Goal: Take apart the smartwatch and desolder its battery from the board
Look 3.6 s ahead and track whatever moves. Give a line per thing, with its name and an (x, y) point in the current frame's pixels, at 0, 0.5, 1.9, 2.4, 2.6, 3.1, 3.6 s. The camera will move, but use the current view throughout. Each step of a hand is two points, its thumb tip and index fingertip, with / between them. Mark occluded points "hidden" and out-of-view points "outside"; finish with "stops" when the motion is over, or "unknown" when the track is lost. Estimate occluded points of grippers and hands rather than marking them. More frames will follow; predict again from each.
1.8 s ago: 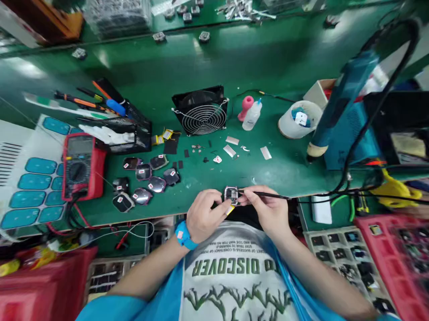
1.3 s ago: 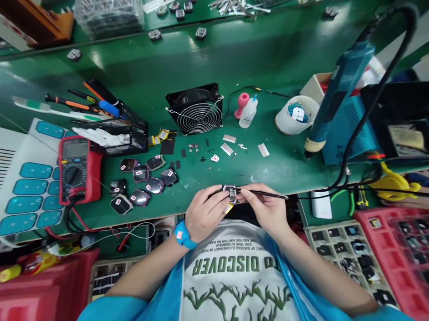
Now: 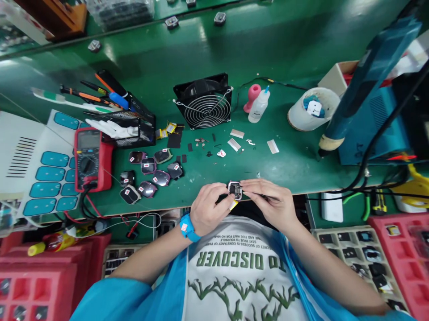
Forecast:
black tweezers: (263, 195) (274, 193) (287, 176) (270, 178) stops
left hand: (232, 199)/(235, 198) (231, 200)/(235, 198) (234, 201)/(236, 199) (240, 194)/(242, 186) (236, 200)/(238, 176) (233, 195)/(237, 187) (235, 196)/(231, 178)
right hand: (249, 192)/(241, 194) (254, 192)/(249, 193) (273, 177)/(266, 189) (237, 193)/(238, 195) (236, 191)/(238, 198) (239, 193)/(242, 202) (241, 193)/(245, 204)

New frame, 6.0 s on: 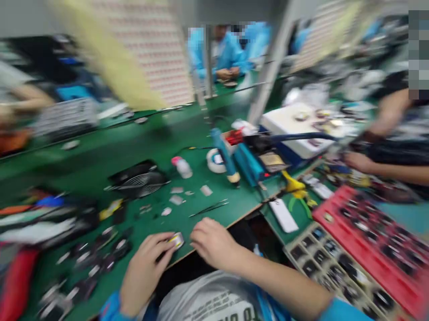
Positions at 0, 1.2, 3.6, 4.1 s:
purple smartwatch body: hidden (173, 245) (219, 228) (224, 239)
right hand: (188, 246)/(191, 247) (180, 250)/(174, 247) (261, 238)/(266, 245) (227, 242)/(231, 249)

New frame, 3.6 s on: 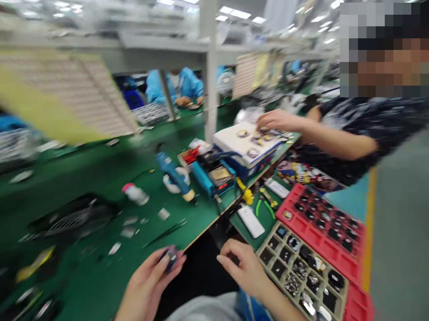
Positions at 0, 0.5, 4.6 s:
purple smartwatch body: (170, 258) (175, 270) (174, 263)
left hand: (169, 253)/(173, 249) (170, 271)/(175, 266) (163, 265)/(167, 273)
right hand: (218, 257)/(223, 264) (178, 272)/(185, 279) (178, 275)/(177, 246)

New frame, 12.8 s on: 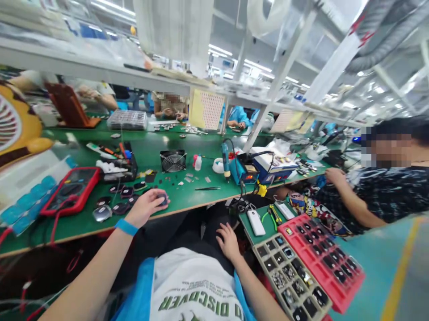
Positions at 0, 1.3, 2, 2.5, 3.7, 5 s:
purple smartwatch body: (163, 200) (169, 195) (192, 187) stops
left hand: (171, 199)/(165, 194) (170, 195)/(171, 196) (194, 184)/(193, 187) (196, 186)/(195, 188) stops
right hand: (219, 238)/(216, 233) (183, 191)/(183, 199) (197, 186)/(196, 190) (199, 186)/(200, 190) (197, 187)/(199, 193) (198, 187)/(199, 193)

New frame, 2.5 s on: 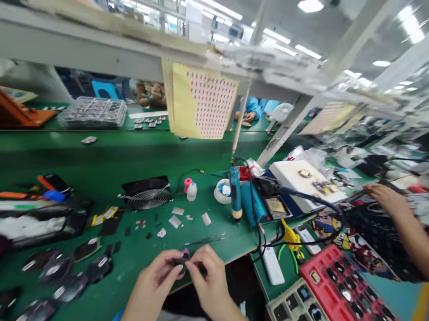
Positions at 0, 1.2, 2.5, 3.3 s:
purple smartwatch body: (183, 260) (182, 264) (183, 265) (182, 274)
left hand: (184, 265)/(183, 258) (184, 266)/(186, 254) (182, 265)/(186, 254) (183, 274)/(185, 275)
right hand: (190, 263)/(191, 269) (187, 263)/(189, 272) (187, 263)/(191, 271) (183, 274)/(185, 277)

